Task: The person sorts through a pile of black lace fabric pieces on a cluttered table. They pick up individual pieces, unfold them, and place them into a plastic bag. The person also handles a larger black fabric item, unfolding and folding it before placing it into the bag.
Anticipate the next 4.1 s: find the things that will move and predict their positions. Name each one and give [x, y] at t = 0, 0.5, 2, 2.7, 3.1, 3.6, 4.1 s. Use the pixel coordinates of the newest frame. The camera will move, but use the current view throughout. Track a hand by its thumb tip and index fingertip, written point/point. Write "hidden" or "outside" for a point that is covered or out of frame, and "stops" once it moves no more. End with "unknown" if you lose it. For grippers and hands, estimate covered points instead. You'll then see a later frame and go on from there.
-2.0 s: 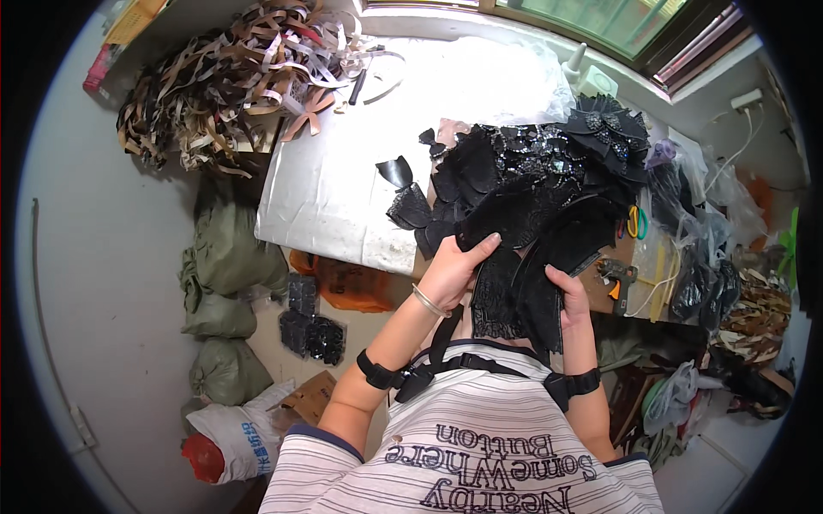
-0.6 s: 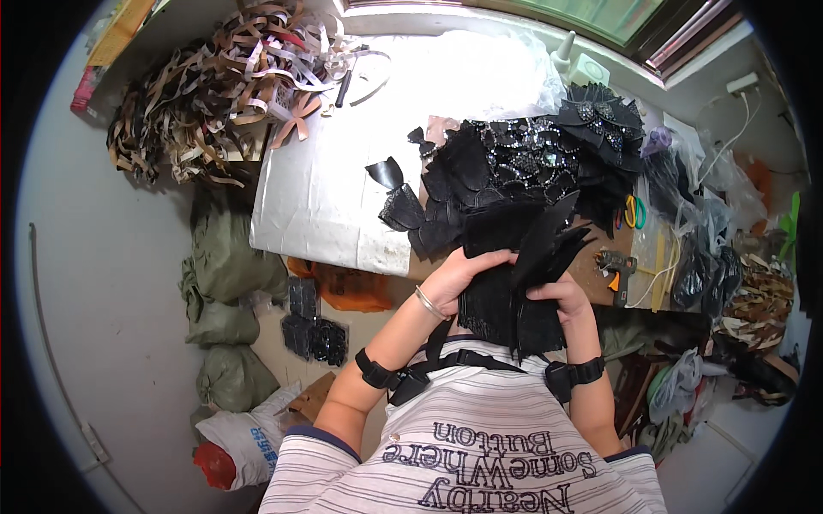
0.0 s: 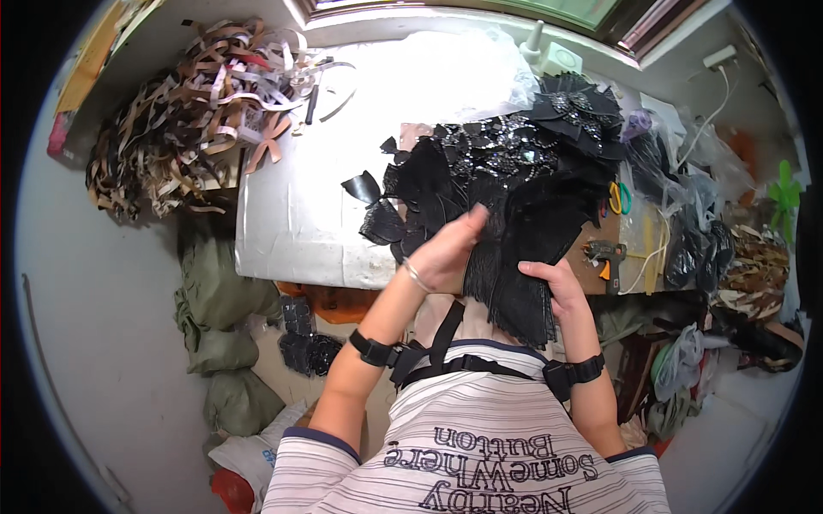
stack of black lace fabric pieces: [521, 257] [489, 261] [500, 255] [497, 246] [477, 229] [425, 204] [420, 209]
left hand: [477, 206]/[496, 215] [455, 208]/[478, 209] [497, 256]/[492, 238] [470, 240]/[475, 228] [469, 233]/[469, 226] [414, 196]/[385, 195] [409, 222]/[380, 220]
right hand: [524, 267]/[521, 243] [512, 262]/[508, 233] [531, 248]/[519, 231] [528, 247]/[525, 227] [500, 250]/[510, 203] [653, 200]/[649, 192] [652, 156]/[660, 153]

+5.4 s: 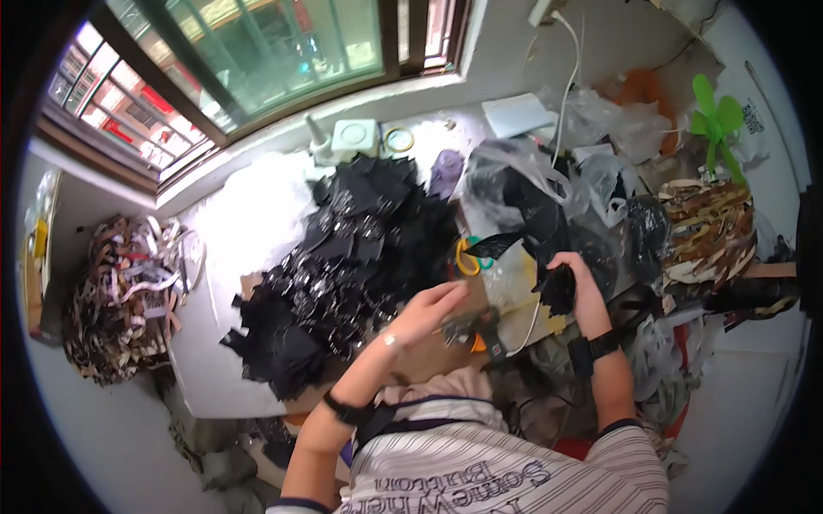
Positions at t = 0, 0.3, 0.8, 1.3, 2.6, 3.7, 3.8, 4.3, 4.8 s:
stack of black lace fabric pieces: [547, 244] [445, 339] [354, 399] [325, 417] [331, 411] [332, 404] [336, 403] [335, 406] [284, 367]
left hand: [457, 291]/[463, 287] [414, 312]/[435, 318] [260, 377]/[266, 375] [305, 426]/[312, 410] [305, 423]/[309, 409] [309, 434]/[307, 411] [307, 425]/[309, 409] [317, 442]/[311, 411] [312, 416]/[295, 385]
right hand: [572, 261]/[563, 261] [447, 365]/[434, 362] [343, 416]/[329, 387] [321, 439]/[313, 414] [332, 435]/[319, 415] [338, 437]/[315, 407] [335, 433]/[315, 409] [332, 423]/[316, 408] [281, 400]/[296, 355]

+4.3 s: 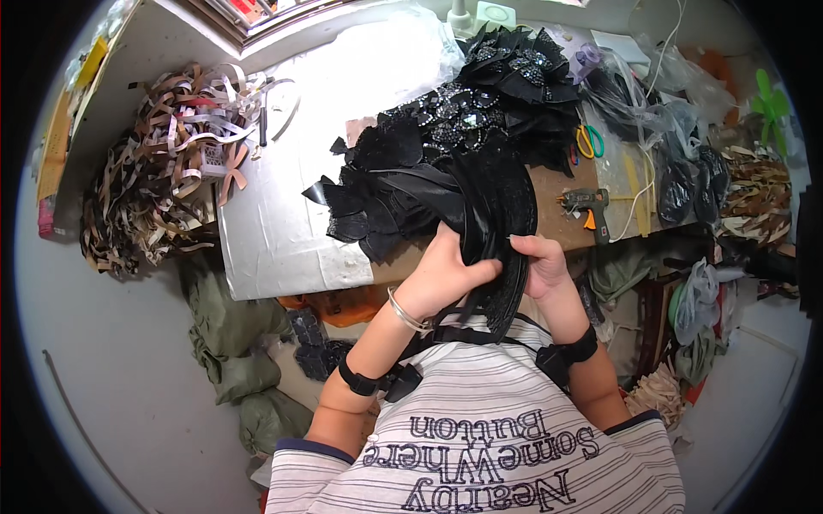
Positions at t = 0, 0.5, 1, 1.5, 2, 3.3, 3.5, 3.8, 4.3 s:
stack of black lace fabric pieces: [491, 238] [417, 198] [385, 180] [383, 193] [410, 162] [399, 163] stops
stack of black lace fabric pieces: hidden hidden hidden [611, 102] [614, 116] [682, 120] [636, 136] [588, 163] [503, 192]
left hand: [495, 263]/[489, 222] [470, 243]/[453, 204] [428, 176]/[374, 174] [397, 188]/[355, 179] [435, 139]/[406, 121] [556, 88]/[554, 78] [648, 134]/[636, 103] [582, 172]/[535, 129] [511, 208]/[461, 156]
right hand: [516, 237]/[489, 223] [455, 205]/[452, 175] [610, 139]/[602, 133] [616, 100]/[611, 92] [618, 108]/[640, 99] [685, 106]/[675, 108] [638, 127]/[630, 123] [605, 149]/[583, 140] [528, 170]/[506, 178]

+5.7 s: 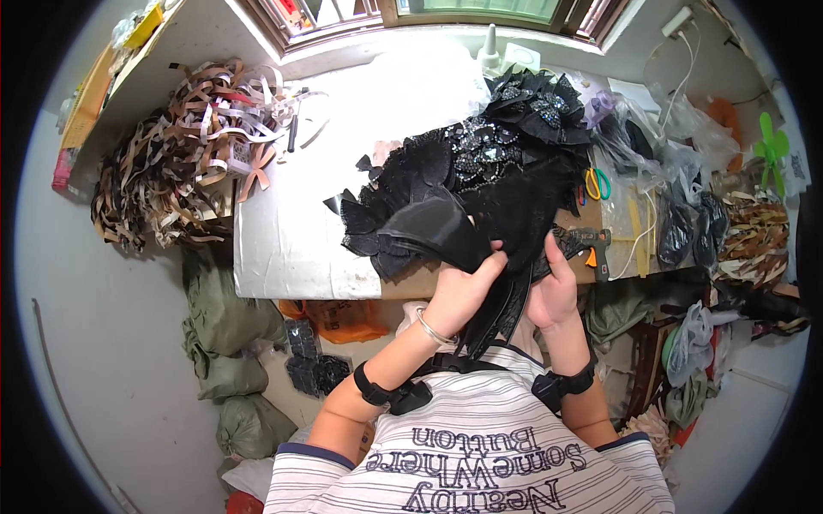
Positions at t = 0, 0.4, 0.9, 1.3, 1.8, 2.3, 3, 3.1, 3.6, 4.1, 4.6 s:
stack of black lace fabric pieces: [499, 247] [497, 260] [482, 243] [441, 194] [432, 185] stops
glossy black ribbon piece: [337, 203] [337, 203] [337, 203] [337, 203] [337, 203] [322, 221] [311, 270] [309, 268] [308, 272] [286, 265] [294, 258]
green and yellow scissors: [597, 181] [597, 181] [597, 181] [597, 181] [597, 181] [597, 181] [607, 209] [563, 232] [360, 288] [381, 265] [532, 298]
left hand: [501, 261]/[478, 218] [527, 274]/[482, 211] [502, 237]/[487, 220] [431, 165]/[444, 164] [344, 226]/[353, 225] [321, 225]/[317, 233] [319, 264]/[311, 265] [317, 263]/[309, 263] [318, 269]/[312, 264] [303, 259]/[312, 266] [368, 241]/[359, 231]
right hand: [555, 233]/[509, 220] [546, 231]/[521, 204] [536, 255]/[517, 206] [440, 191]/[434, 179] [471, 153]/[480, 128] [612, 220]/[608, 218] [601, 202]/[600, 201] [555, 236]/[559, 246] [353, 297]/[355, 312] [374, 266]/[381, 282] [522, 292]/[519, 301]

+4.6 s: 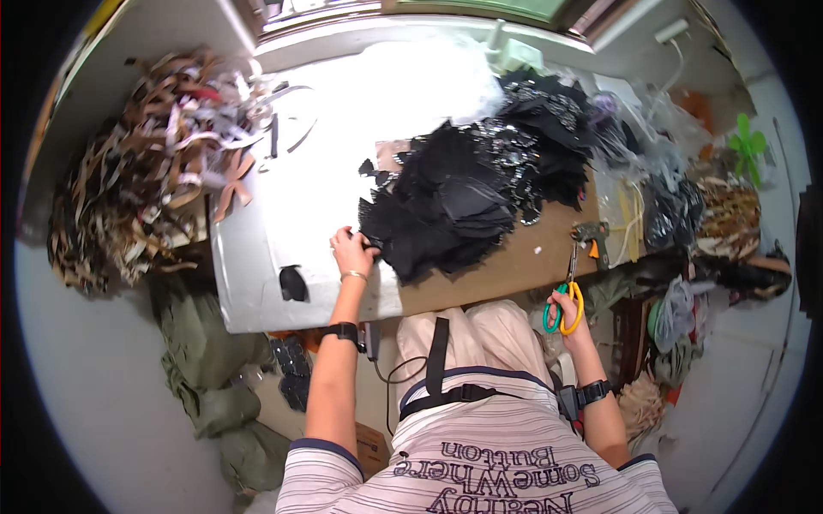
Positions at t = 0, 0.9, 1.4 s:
green and yellow scissors: [566, 298] [602, 176] [602, 176]
left hand: [375, 253]/[364, 244] [378, 329]/[378, 328] [667, 314]/[673, 311]
right hand: [554, 293]/[550, 302] [620, 224]/[617, 217] [592, 406]/[592, 404]

